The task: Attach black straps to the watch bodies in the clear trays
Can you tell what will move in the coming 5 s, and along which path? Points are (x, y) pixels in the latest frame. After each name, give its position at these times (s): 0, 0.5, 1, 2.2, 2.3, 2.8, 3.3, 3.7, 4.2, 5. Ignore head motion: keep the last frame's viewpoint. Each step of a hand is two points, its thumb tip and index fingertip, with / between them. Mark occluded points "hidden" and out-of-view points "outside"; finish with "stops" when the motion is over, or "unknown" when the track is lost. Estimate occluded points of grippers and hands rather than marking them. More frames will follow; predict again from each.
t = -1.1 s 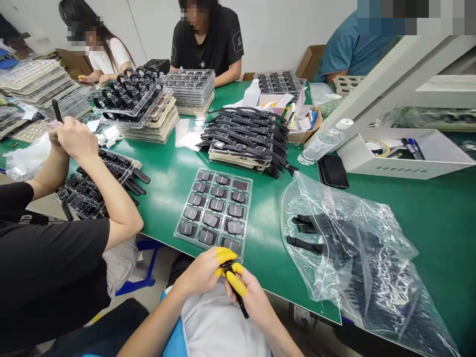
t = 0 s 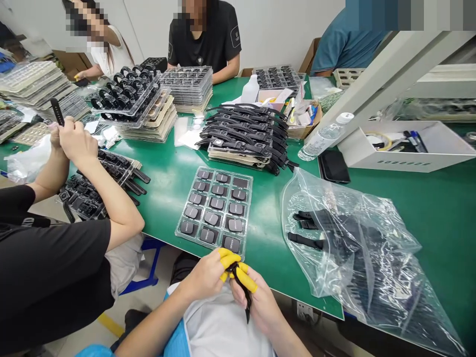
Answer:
black watch body: (231, 266) (230, 268) (226, 261) (227, 273) (227, 276) (230, 274) (231, 273) (232, 273) (231, 272) (168, 231)
black watch strap: (245, 295) (247, 292) (245, 288) (240, 296) (241, 299) (242, 292) (242, 291) (243, 289) (243, 293) (197, 252)
left hand: (226, 271)/(241, 260) (227, 275)/(238, 269) (226, 266)/(235, 259) (218, 277)/(239, 269) (219, 280)/(239, 274) (222, 279)/(238, 272) (225, 279)/(239, 270) (229, 283)/(241, 269) (231, 282)/(239, 270) (175, 232)/(172, 228)
right hand: (238, 267)/(236, 281) (237, 266)/(234, 279) (238, 265)/(233, 274) (228, 280)/(226, 289) (228, 282)/(226, 288) (232, 278)/(230, 284) (234, 277)/(229, 284) (237, 274)/(232, 282) (235, 272)/(231, 281) (228, 283)/(238, 300)

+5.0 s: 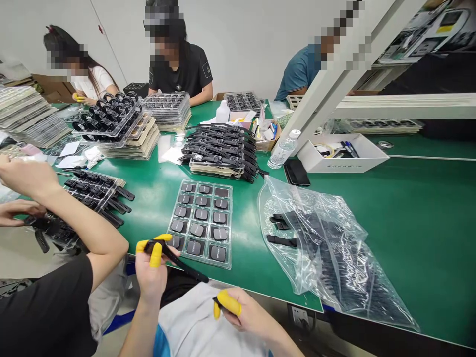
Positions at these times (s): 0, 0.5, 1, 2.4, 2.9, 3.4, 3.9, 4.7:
black watch body: (153, 247) (214, 283) (216, 281) (190, 251) (224, 192) stops
black watch body: (205, 188) (205, 188) (205, 188) (205, 188) (207, 185) (209, 181) (205, 185) (217, 204)
black watch strap: (184, 266) (218, 295) (225, 299) (207, 262) (241, 201) stops
black watch strap: (282, 241) (282, 241) (282, 241) (282, 241) (274, 233) (273, 234) (273, 236) (288, 237)
left hand: (160, 247)/(157, 244) (204, 290)/(224, 274) (202, 291)/(224, 273) (181, 249)/(187, 254) (217, 187)/(219, 189) (211, 184)/(211, 183) (206, 186)/(206, 185) (220, 205)/(217, 204)
right hand: (215, 294)/(227, 311) (215, 286)/(215, 298) (220, 282)/(217, 293) (231, 272)/(228, 273) (278, 244)/(273, 230) (279, 243)/(273, 231) (279, 243)/(274, 232) (286, 246)/(284, 236)

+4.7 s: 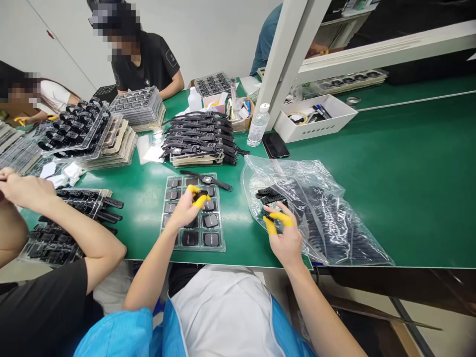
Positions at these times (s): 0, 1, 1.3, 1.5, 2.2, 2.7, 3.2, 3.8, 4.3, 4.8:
black watch body: (200, 195) (209, 256) (209, 258) (211, 258) (209, 260) (174, 253) (211, 267) stops
black watch strap: (271, 211) (223, 275) (226, 275) (227, 273) (223, 277) (199, 264) (220, 282) (221, 280) (224, 277) (225, 273)
left hand: (203, 196)/(201, 195) (207, 259)/(219, 247) (209, 266)/(219, 247) (210, 265)/(219, 251) (209, 268)/(217, 255) (182, 252)/(182, 246) (208, 273)/(222, 253) (208, 273)/(220, 257) (212, 277)/(221, 259) (211, 276)/(218, 255)
right hand: (270, 220)/(267, 211) (215, 259)/(217, 265) (216, 259)/(218, 265) (216, 258)/(220, 267) (215, 259)/(216, 269) (212, 271)/(215, 286) (212, 269)/(216, 280) (215, 266)/(220, 279) (216, 265)/(221, 278) (214, 272)/(216, 274)

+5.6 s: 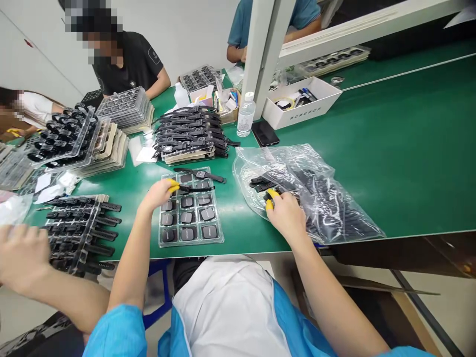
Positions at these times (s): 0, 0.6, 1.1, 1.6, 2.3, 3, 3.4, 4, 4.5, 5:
black watch body: (181, 187) (184, 176) stops
black watch body: (168, 182) (168, 181) (168, 180) (173, 195) (211, 247) (207, 248) (210, 250) (199, 253) (168, 240) (209, 258)
black watch strap: (199, 189) (200, 179) stops
black watch strap: (269, 196) (272, 202) (258, 204) (258, 201) (220, 266) (221, 264) (222, 265) (223, 266) (192, 256) (215, 270)
left hand: (176, 187)/(180, 188) (176, 173)/(177, 172) (170, 185)/(171, 184) (176, 192)/(173, 194) (210, 253)/(222, 239) (208, 254)/(217, 240) (210, 258)/(218, 241) (211, 256)/(210, 250) (177, 237)/(177, 234) (206, 263)/(219, 247)
right hand: (270, 201)/(270, 197) (268, 202)/(270, 202) (259, 202)/(260, 197) (260, 197)/(263, 196) (211, 257)/(215, 265) (215, 251)/(219, 261) (214, 250)/(220, 261) (215, 251)/(216, 257) (217, 254)/(222, 261) (211, 257)/(218, 267)

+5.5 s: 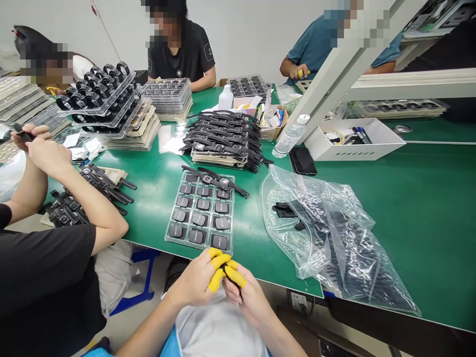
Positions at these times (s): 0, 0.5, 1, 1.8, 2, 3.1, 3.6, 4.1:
black watch body: (224, 266) (223, 267) (195, 239) (192, 174) stops
black watch body: (223, 193) (223, 193) (223, 193) (223, 193) (223, 193) (237, 198) (248, 222) (225, 248)
black watch strap: (233, 283) (234, 282) (222, 249) (206, 180) (206, 180) (177, 170) stops
black watch strap: (300, 226) (300, 226) (300, 226) (284, 214) (284, 214) (285, 220) (247, 239) (235, 264)
left hand: (220, 273)/(233, 261) (219, 279)/(231, 260) (183, 237)/(191, 238) (184, 172)/(186, 170) (183, 170)/(183, 170) (238, 199)/(239, 196) (240, 226)/(258, 220) (221, 251)/(234, 241)
right hand: (227, 265)/(228, 276) (226, 267)/(222, 275) (243, 246)/(237, 248) (281, 216)/(283, 209) (281, 216)/(282, 210) (290, 213)/(284, 213) (245, 227)/(243, 233) (228, 252)/(228, 258)

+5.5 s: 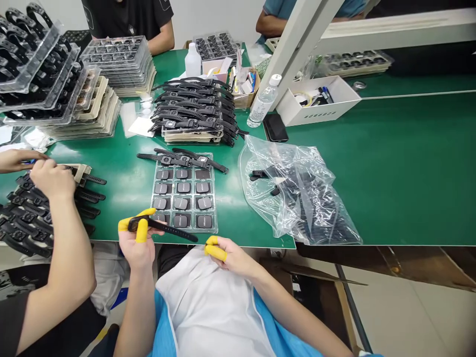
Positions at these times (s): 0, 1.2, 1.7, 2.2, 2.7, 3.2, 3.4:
black watch body: (139, 224) (203, 245) (205, 245) (206, 245) (178, 226) (197, 171) (197, 170)
black watch strap: (174, 231) (214, 260) (220, 260) (216, 256) (202, 232) (218, 175) (217, 175)
left hand: (147, 222)/(143, 219) (200, 252)/(211, 237) (201, 250)/(213, 239) (205, 252)/(214, 234) (175, 228)/(185, 229) (189, 171)/(192, 172) (190, 165)/(193, 165)
right hand: (204, 246)/(209, 253) (204, 246)/(208, 252) (207, 243)/(211, 251) (209, 242)/(208, 248) (217, 239)/(220, 249) (274, 183)/(279, 177) (273, 185)/(275, 181)

